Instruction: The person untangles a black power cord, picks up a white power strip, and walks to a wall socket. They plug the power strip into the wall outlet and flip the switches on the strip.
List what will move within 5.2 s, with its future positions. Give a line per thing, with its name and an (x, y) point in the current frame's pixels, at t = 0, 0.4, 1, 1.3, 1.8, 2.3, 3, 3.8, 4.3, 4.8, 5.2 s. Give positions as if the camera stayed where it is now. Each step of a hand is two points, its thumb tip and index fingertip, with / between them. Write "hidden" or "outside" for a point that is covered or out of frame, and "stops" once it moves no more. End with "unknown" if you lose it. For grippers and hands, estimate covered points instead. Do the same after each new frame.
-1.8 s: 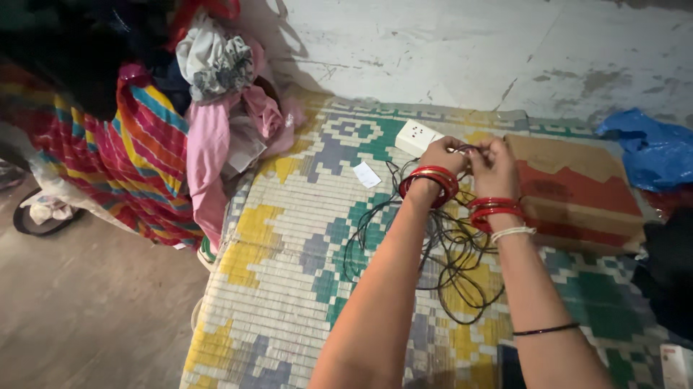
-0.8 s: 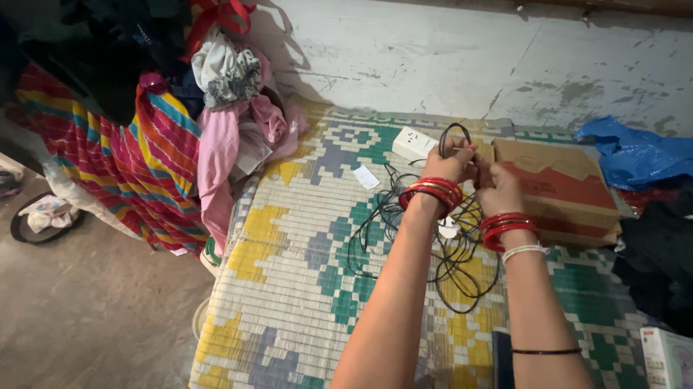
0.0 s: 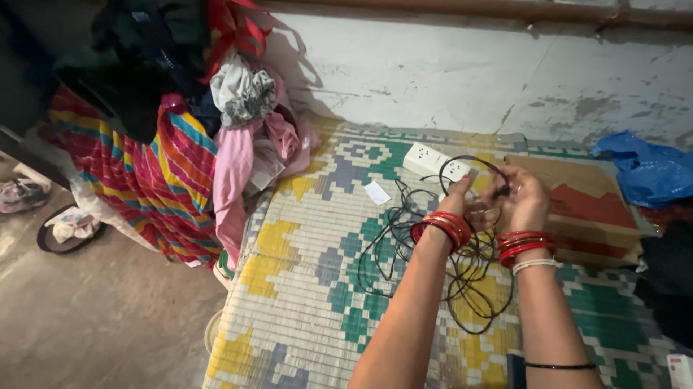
black power cord with white plug: (468, 200) (453, 191) (496, 179) (513, 183) (511, 187) (488, 204) (476, 219) (441, 249) (427, 243) (436, 222) (429, 223)
left hand: (464, 180)/(469, 186) (494, 190)/(497, 202) (511, 206)/(500, 218) (511, 224)/(507, 224) (464, 192)/(453, 197) (461, 208)/(441, 208) (456, 230)/(445, 225) (425, 268)/(419, 266) (404, 263)/(394, 264) (391, 235)/(389, 239) (407, 268)/(427, 237)
right hand: (523, 174)/(498, 173) (499, 196)/(497, 178) (507, 196)/(503, 203) (499, 197)/(498, 195) (503, 208)/(498, 208) (476, 223)/(482, 227) (466, 224)/(467, 239) (429, 270)/(432, 276) (414, 263)/(419, 272) (424, 233)/(422, 237) (427, 235)/(425, 240)

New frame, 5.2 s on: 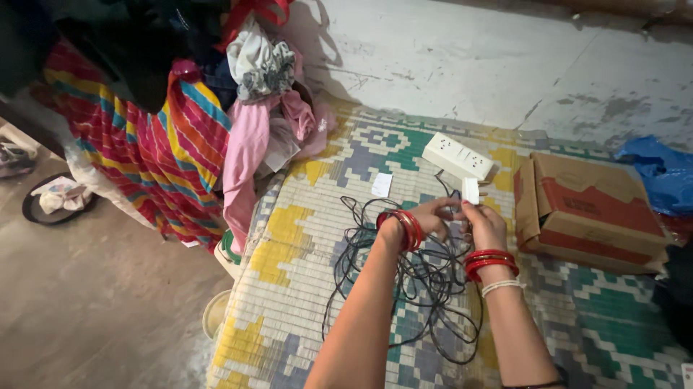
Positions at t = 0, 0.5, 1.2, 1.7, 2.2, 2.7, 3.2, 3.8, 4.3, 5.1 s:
black power cord with white plug: (470, 191) (509, 183) (572, 173) (589, 179) (575, 186) (550, 178) (547, 173) (478, 169) (369, 206) (216, 245)
left hand: (444, 236)/(464, 206) (492, 201)/(493, 188) (561, 182)/(560, 204) (587, 195)/(548, 165) (569, 197)/(551, 177) (548, 188)/(528, 171) (543, 185)/(517, 163) (480, 191)/(449, 153) (378, 237)/(318, 201) (223, 280)/(188, 251)
right hand: (467, 203)/(463, 208) (514, 189)/(491, 204) (590, 177)/(555, 196) (581, 208)/(605, 166) (570, 208)/(593, 176) (551, 199)/(566, 169) (543, 199)/(564, 159) (475, 190)/(485, 155) (369, 230)/(376, 187) (228, 265)/(231, 225)

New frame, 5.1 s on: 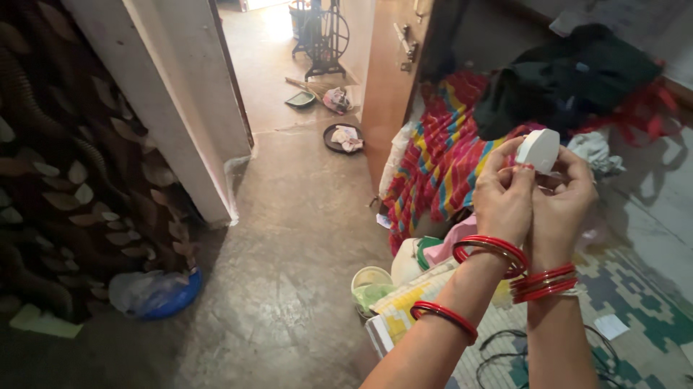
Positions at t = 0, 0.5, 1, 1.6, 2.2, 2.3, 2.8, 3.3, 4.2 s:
black power cord with white plug: (538, 150) (493, 129) (446, 122) (414, 112) (404, 80) (399, 78) (376, 78) (336, 65) (292, 56)
left hand: (529, 167)/(522, 141) (483, 148)/(477, 124) (437, 139)/(432, 116) (407, 127)/(403, 106) (398, 93)/(391, 74) (392, 91)/(386, 74) (371, 88)/(364, 70) (331, 78)/(323, 62) (286, 71)/(285, 55)
right hand: (523, 168)/(550, 150) (483, 147)/(506, 125) (438, 139)/(456, 118) (407, 127)/(421, 108) (399, 96)/(412, 77) (393, 94)/(407, 77) (371, 92)/(382, 75) (334, 81)/(345, 64) (290, 72)/(297, 53)

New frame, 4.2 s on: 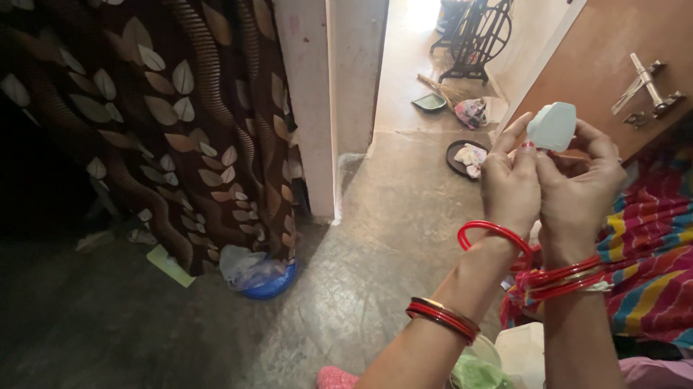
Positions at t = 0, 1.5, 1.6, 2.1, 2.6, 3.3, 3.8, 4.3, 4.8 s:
black power cord with white plug: (551, 126) (523, 62) (520, 54) (512, 26) (503, 23) (502, 20) (492, 4) outside outside
left hand: (530, 144)/(531, 117) (506, 87)/(504, 55) (503, 77)/(502, 45) (498, 49)/(493, 21) (491, 45)/(485, 20) (490, 41)/(483, 19) (478, 18)/(483, 1) (480, 2)/outside outside
right hand: (538, 150)/(565, 125) (511, 84)/(535, 57) (508, 76)/(533, 47) (502, 49)/(526, 23) (495, 44)/(512, 21) (495, 41)/(511, 17) (490, 26)/(497, 5) (490, 8)/outside outside

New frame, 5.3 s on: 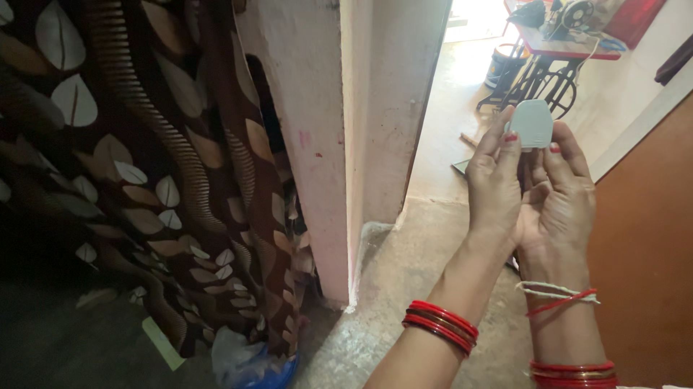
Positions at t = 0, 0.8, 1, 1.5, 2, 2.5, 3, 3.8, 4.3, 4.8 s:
black power cord with white plug: (532, 123) (526, 99) (530, 90) (533, 75) (532, 65) (533, 60) (526, 57) (511, 22) (501, 17) outside
left hand: (513, 133)/(514, 109) (516, 111)/(510, 85) (521, 102)/(513, 78) (525, 85)/(517, 61) (526, 75)/(516, 54) (527, 70)/(518, 49) (522, 66)/(512, 48) (502, 31)/(497, 12) (490, 23)/(489, 3) outside
right hand: (553, 145)/(556, 125) (538, 119)/(541, 100) (542, 108)/(544, 90) (547, 94)/(549, 75) (543, 86)/(546, 67) (545, 79)/(548, 62) (539, 74)/(541, 58) (522, 42)/(526, 26) (510, 37)/(513, 21) (515, 13)/outside

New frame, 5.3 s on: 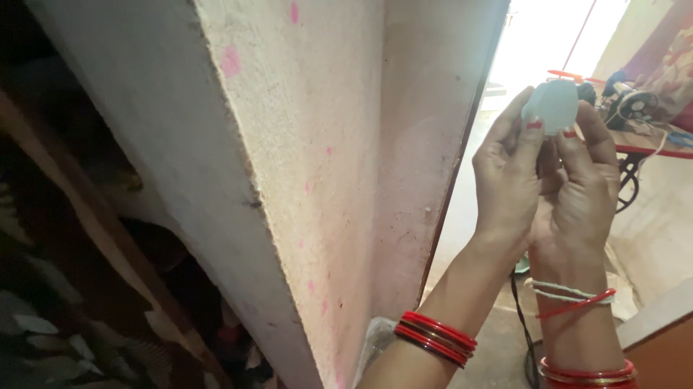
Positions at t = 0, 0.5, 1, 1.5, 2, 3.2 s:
black power cord with white plug: (551, 107) (546, 80) (540, 60) (531, 30) outside outside
left hand: (540, 120)/(536, 89) (538, 90)/(531, 64) (531, 71)/(525, 49) (523, 41)/(516, 21) outside outside
right hand: (564, 132)/(579, 108) (561, 101)/(572, 79) (552, 80)/(565, 55) (542, 47)/(554, 22) (546, 6)/outside outside

